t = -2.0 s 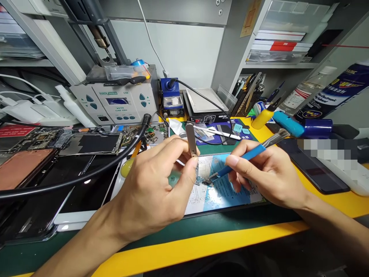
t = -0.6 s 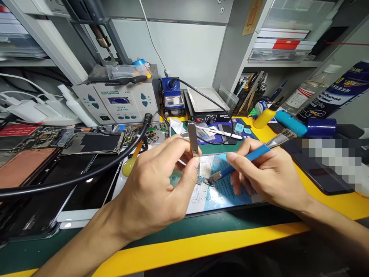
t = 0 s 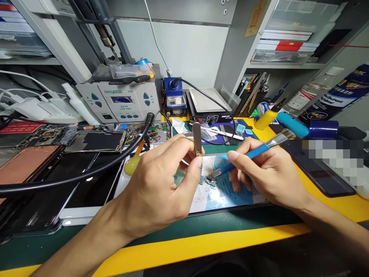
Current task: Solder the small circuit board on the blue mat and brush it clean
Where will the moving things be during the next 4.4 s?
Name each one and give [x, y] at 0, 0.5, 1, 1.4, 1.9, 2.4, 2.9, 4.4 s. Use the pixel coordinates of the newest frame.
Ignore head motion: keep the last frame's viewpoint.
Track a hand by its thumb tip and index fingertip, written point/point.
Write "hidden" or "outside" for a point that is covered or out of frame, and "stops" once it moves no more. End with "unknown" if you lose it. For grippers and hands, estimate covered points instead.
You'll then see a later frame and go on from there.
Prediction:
left hand: [197, 165]/[203, 159] [197, 167]/[203, 159] [198, 165]/[203, 160] [198, 165]/[203, 159] [198, 165]/[203, 159] [199, 164]/[202, 157] [197, 164]/[203, 157] [202, 170]/[208, 168]
right hand: [222, 158]/[237, 169] [221, 161]/[234, 168] [220, 164]/[230, 168] [223, 162]/[235, 169] [223, 164]/[234, 170] [225, 161]/[239, 186] [225, 160]/[232, 178] [219, 166]/[232, 174]

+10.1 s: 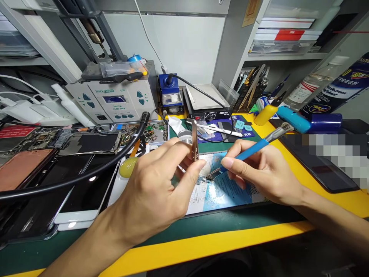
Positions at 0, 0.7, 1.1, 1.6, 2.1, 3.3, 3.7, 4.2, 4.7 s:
right hand: [219, 165]/[230, 168] [216, 165]/[229, 168] [217, 163]/[229, 168] [214, 167]/[225, 170] [213, 166]/[222, 168] [215, 163]/[223, 168] [215, 165]/[226, 169] stops

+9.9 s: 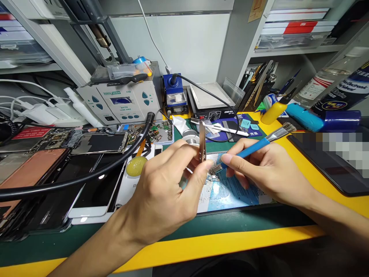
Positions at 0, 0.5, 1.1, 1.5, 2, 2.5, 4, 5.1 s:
blue double-ended brush: [250, 150] [250, 150] [250, 153] [253, 151] [250, 152] [249, 153] [251, 149] [260, 138]
right hand: [219, 161]/[231, 169] [219, 162]/[230, 168] [220, 166]/[231, 169] [220, 164]/[230, 168] [220, 166]/[228, 168] [221, 167]/[228, 169] [223, 165]/[235, 167] [233, 154]/[237, 157]

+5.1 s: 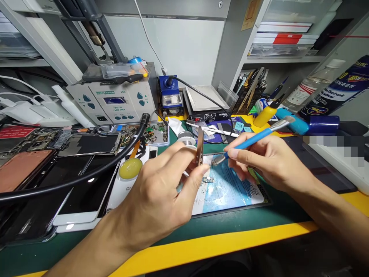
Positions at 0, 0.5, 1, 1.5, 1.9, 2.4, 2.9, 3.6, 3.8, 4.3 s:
metal tweezers: [199, 154] [199, 154] [200, 154] [199, 154] [199, 154] [194, 152] [175, 136] [176, 141] stops
blue double-ended brush: [252, 141] [247, 148] [243, 151] [240, 153] [242, 151] [249, 140] [249, 149] [234, 185] [234, 185] [243, 188]
left hand: [200, 170]/[201, 172] [200, 171]/[199, 171] [200, 170]/[200, 171] [200, 170]/[199, 171] [201, 170]/[200, 171] [200, 168]/[198, 169] [189, 150]/[185, 152] [185, 155]/[185, 157] [185, 156]/[187, 156] [184, 152]/[184, 157]
right hand: [227, 156]/[230, 159] [220, 161]/[232, 165] [216, 167]/[230, 168] [215, 171]/[226, 171] [213, 168]/[223, 169] [221, 151]/[227, 161] [228, 150]/[223, 155] [221, 176]/[210, 170] [222, 177]/[211, 170] [224, 175]/[214, 169]

